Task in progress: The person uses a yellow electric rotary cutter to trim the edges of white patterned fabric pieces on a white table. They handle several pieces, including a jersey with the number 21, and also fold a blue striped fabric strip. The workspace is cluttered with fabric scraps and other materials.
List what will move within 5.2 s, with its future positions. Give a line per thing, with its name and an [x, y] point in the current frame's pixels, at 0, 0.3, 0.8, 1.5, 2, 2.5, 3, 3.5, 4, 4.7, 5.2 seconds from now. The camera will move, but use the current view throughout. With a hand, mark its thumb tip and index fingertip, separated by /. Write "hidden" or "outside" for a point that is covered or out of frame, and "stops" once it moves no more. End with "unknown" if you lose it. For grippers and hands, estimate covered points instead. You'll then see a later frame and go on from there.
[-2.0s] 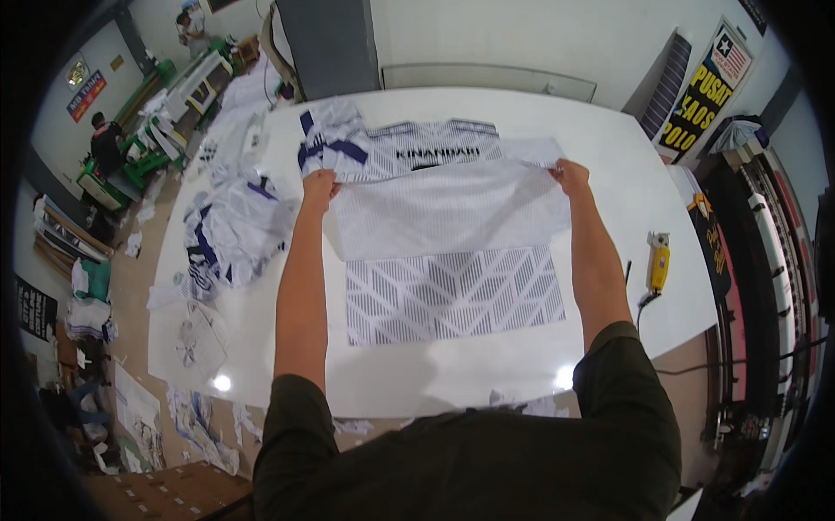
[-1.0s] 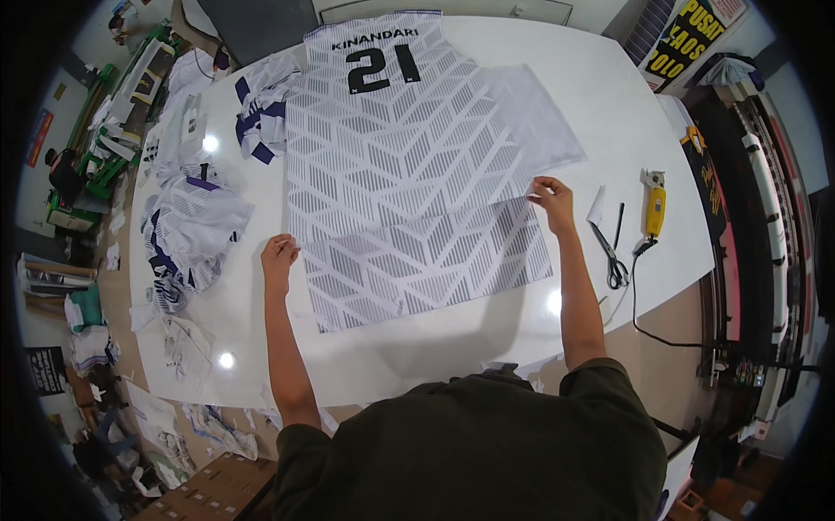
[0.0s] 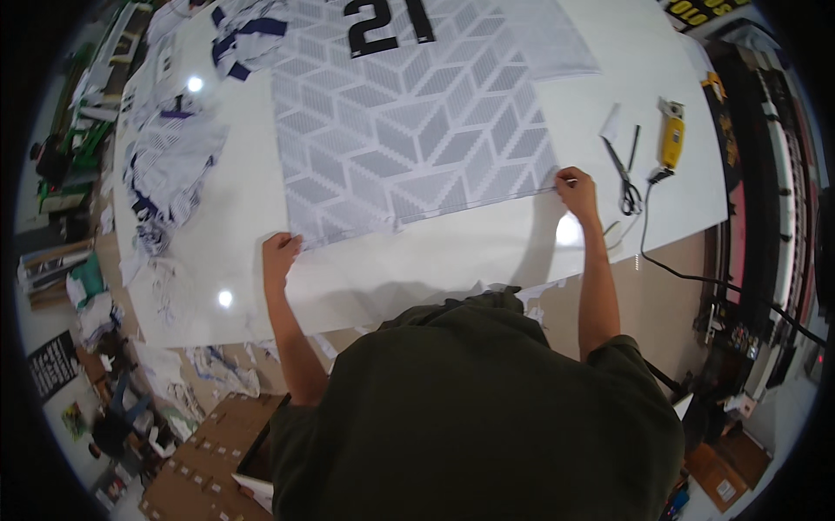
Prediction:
white patterned jersey panel, number 21: [407, 98] [407, 97] [407, 93] [401, 94] [411, 102] [417, 120] [411, 109] [396, 79] [395, 66] [414, 51] [409, 44]
left hand: [299, 238]/[296, 243] [303, 243]/[300, 248] [302, 245]/[292, 249] [277, 311]/[263, 310] [305, 224]/[296, 224] [294, 263]/[290, 266] [248, 159]/[255, 159] [266, 48]/[268, 50] [256, 51]/[260, 50] [290, 143]/[289, 128] [269, 135]/[269, 124]
right hand: [557, 179]/[558, 177] [561, 183]/[561, 180] [556, 176]/[558, 173] [457, 211]/[454, 200] [542, 175]/[549, 175] [578, 211]/[583, 202] [578, 81]/[572, 83] outside/[503, 1] outside [530, 97]/[528, 83] [525, 81]/[520, 71]

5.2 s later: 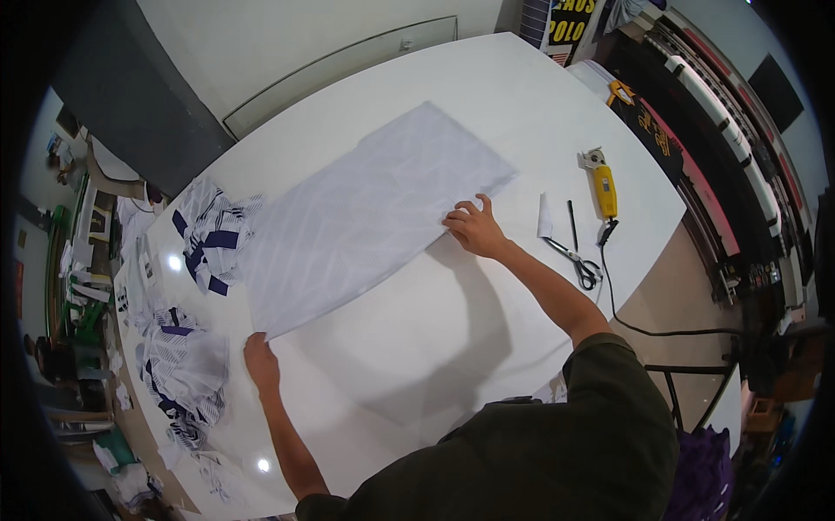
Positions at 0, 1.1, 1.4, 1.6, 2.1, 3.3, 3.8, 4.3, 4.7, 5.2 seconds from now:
white patterned jersey panel, number 21: [350, 234] [415, 373] [433, 389] [436, 392] [431, 379] [475, 303] [483, 259] [469, 254] [432, 78] [444, 166]
left hand: [266, 344]/[263, 334] [339, 359]/[337, 360] [403, 366]/[392, 352] [417, 374]/[399, 356] [397, 385]/[389, 372] [279, 320]/[260, 306] [273, 283]/[258, 269] [334, 203]/[321, 188] [360, 94]/[354, 90] [435, 225]/[438, 211]
right hand: [456, 230]/[449, 223] [449, 312]/[448, 303] [407, 354]/[403, 341] [408, 361]/[403, 348] [403, 303]/[383, 296] [606, 269]/[595, 257] [630, 252]/[622, 243] [569, 155]/[563, 149] [523, 60]/[516, 54] [518, 172]/[508, 166]

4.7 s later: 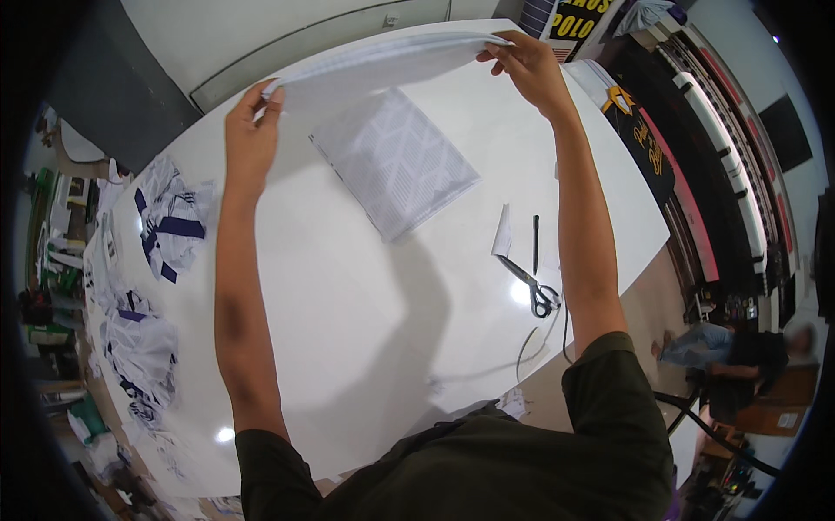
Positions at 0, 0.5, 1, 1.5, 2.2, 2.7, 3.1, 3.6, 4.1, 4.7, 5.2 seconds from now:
white patterned jersey panel, number 21: [385, 65] [399, 160] [395, 156] stops
patterned sleeve piece with navy cuff: hidden hidden [185, 220] [185, 220] [173, 255] [270, 347] [221, 347] [248, 336] [244, 365] [198, 410] [246, 492]
patterned sleeve piece with navy cuff: hidden hidden hidden hidden hidden hidden hidden hidden [184, 223] [215, 302] [155, 307]
patterned sleeve piece with navy cuff: hidden hidden hidden hidden hidden hidden hidden hidden [169, 241] [196, 315] [204, 309]
bunch of patterned sleeve pieces with navy trim: [170, 219] [170, 219] [170, 219] [170, 219] [170, 219] [170, 219] [170, 219] [170, 219] [175, 212] [184, 284] [193, 277]
left hand: [281, 91]/[280, 84] [379, 226]/[383, 212] [405, 255]/[402, 243] [222, 301]/[216, 297] [203, 303]/[189, 301] [238, 341]/[239, 329] [206, 376]/[203, 360] [285, 416]/[270, 403] [288, 428]/[272, 420] [274, 419]/[264, 415] [310, 397]/[274, 379]
right hand: [490, 50]/[485, 43] [483, 174]/[473, 166] [465, 186]/[463, 181] [355, 260]/[351, 247] [224, 269]/[225, 269] [317, 295]/[320, 291] [322, 300]/[320, 297] [360, 345]/[356, 329] [173, 217]/[173, 188] [198, 299]/[192, 292] [122, 265]/[131, 254]

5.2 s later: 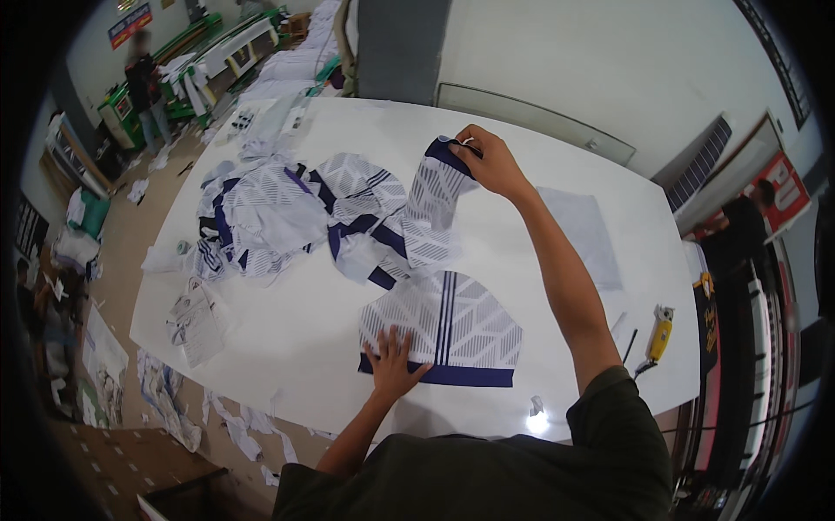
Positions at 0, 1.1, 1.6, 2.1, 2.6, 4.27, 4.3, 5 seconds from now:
patterned sleeve piece with navy cuff: [437, 195] [458, 337] [463, 283] [453, 325] [444, 339] [440, 353] stops
patterned sleeve piece with navy cuff: [378, 238] [378, 238] [378, 238] [378, 238] [378, 238] [389, 239] [389, 238] [480, 275]
left hand: [429, 366]/[408, 332] [437, 314]/[421, 307] [385, 259]/[379, 249] [369, 363]/[375, 351] [362, 368]/[362, 364] [377, 299]/[373, 293] [380, 294]/[376, 287] [470, 266]/[470, 255]
right hand: [455, 145]/[460, 149] [512, 301]/[507, 295] [550, 268]/[546, 262] [498, 366]/[497, 362] [483, 388]/[481, 386] [415, 260]/[417, 256] [417, 257]/[419, 254] [483, 279]/[483, 255]

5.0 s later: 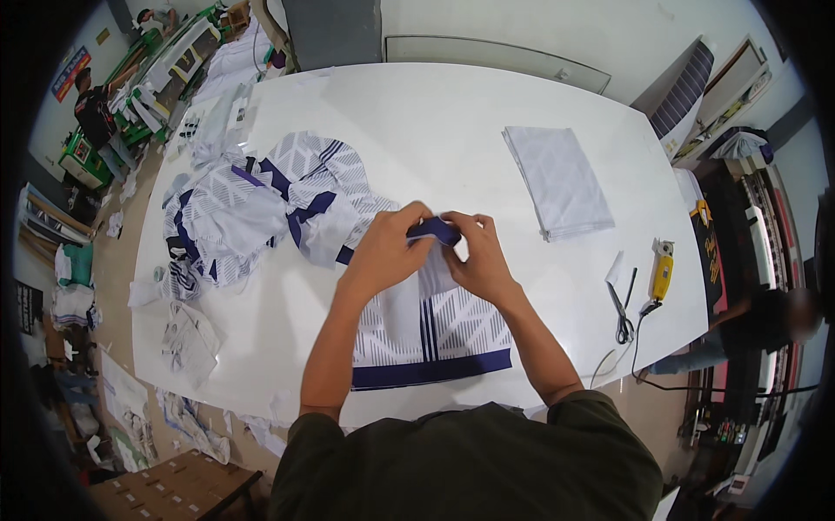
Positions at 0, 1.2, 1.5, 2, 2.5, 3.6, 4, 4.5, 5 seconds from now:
patterned sleeve piece with navy cuff: [433, 254] [424, 304] [426, 321] [427, 322] [418, 343] stops
patterned sleeve piece with navy cuff: [324, 228] [324, 228] [324, 228] [324, 228] [324, 228] [432, 286] [437, 265] [418, 287] [429, 257]
left hand: [428, 238]/[427, 225] [340, 362]/[350, 344] [347, 377]/[355, 367] [345, 381]/[348, 370] [333, 298]/[328, 290] [410, 248]/[432, 223] [380, 276]/[381, 264] [298, 250]/[290, 250] [311, 309]/[311, 307]
right hand: [448, 248]/[444, 222] [504, 337]/[503, 331] [503, 365]/[502, 359] [501, 372]/[502, 363] [488, 331]/[488, 319] [421, 246]/[427, 224] [472, 271]/[460, 240] [523, 258]/[524, 251] [543, 282]/[540, 278]

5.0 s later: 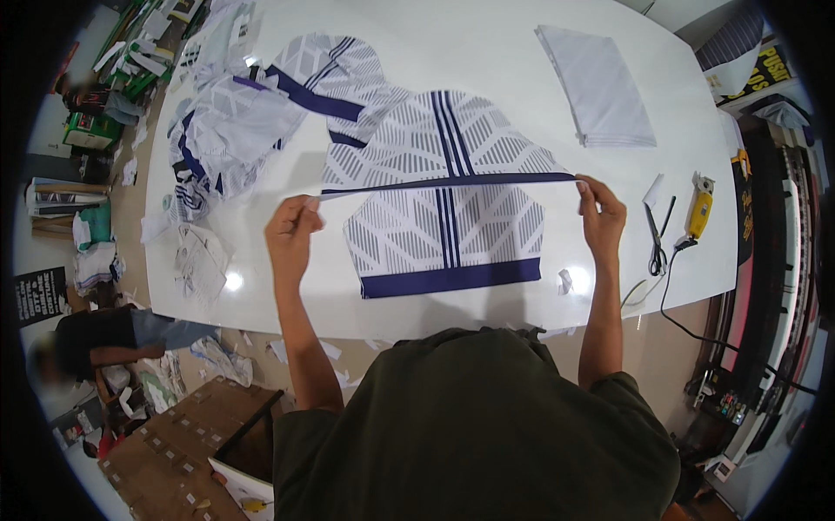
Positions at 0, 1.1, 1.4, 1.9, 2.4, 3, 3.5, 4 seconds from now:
patterned sleeve piece with navy cuff: [450, 146] [460, 225] [458, 199] [442, 194] [442, 197] [423, 213] [465, 221] [445, 228]
left hand: [312, 206]/[314, 204] [379, 280]/[381, 275] [379, 266]/[381, 260] [377, 260]/[370, 250] [377, 259]/[371, 250] [399, 267]/[389, 261] [400, 281]/[396, 275] [370, 285]/[364, 283]
right hand: [580, 184]/[577, 179] [550, 263]/[555, 263] [547, 243]/[553, 239] [503, 247]/[510, 244] [491, 240]/[502, 241] [483, 219]/[496, 228] [542, 232]/[549, 248] [543, 267]/[545, 275]

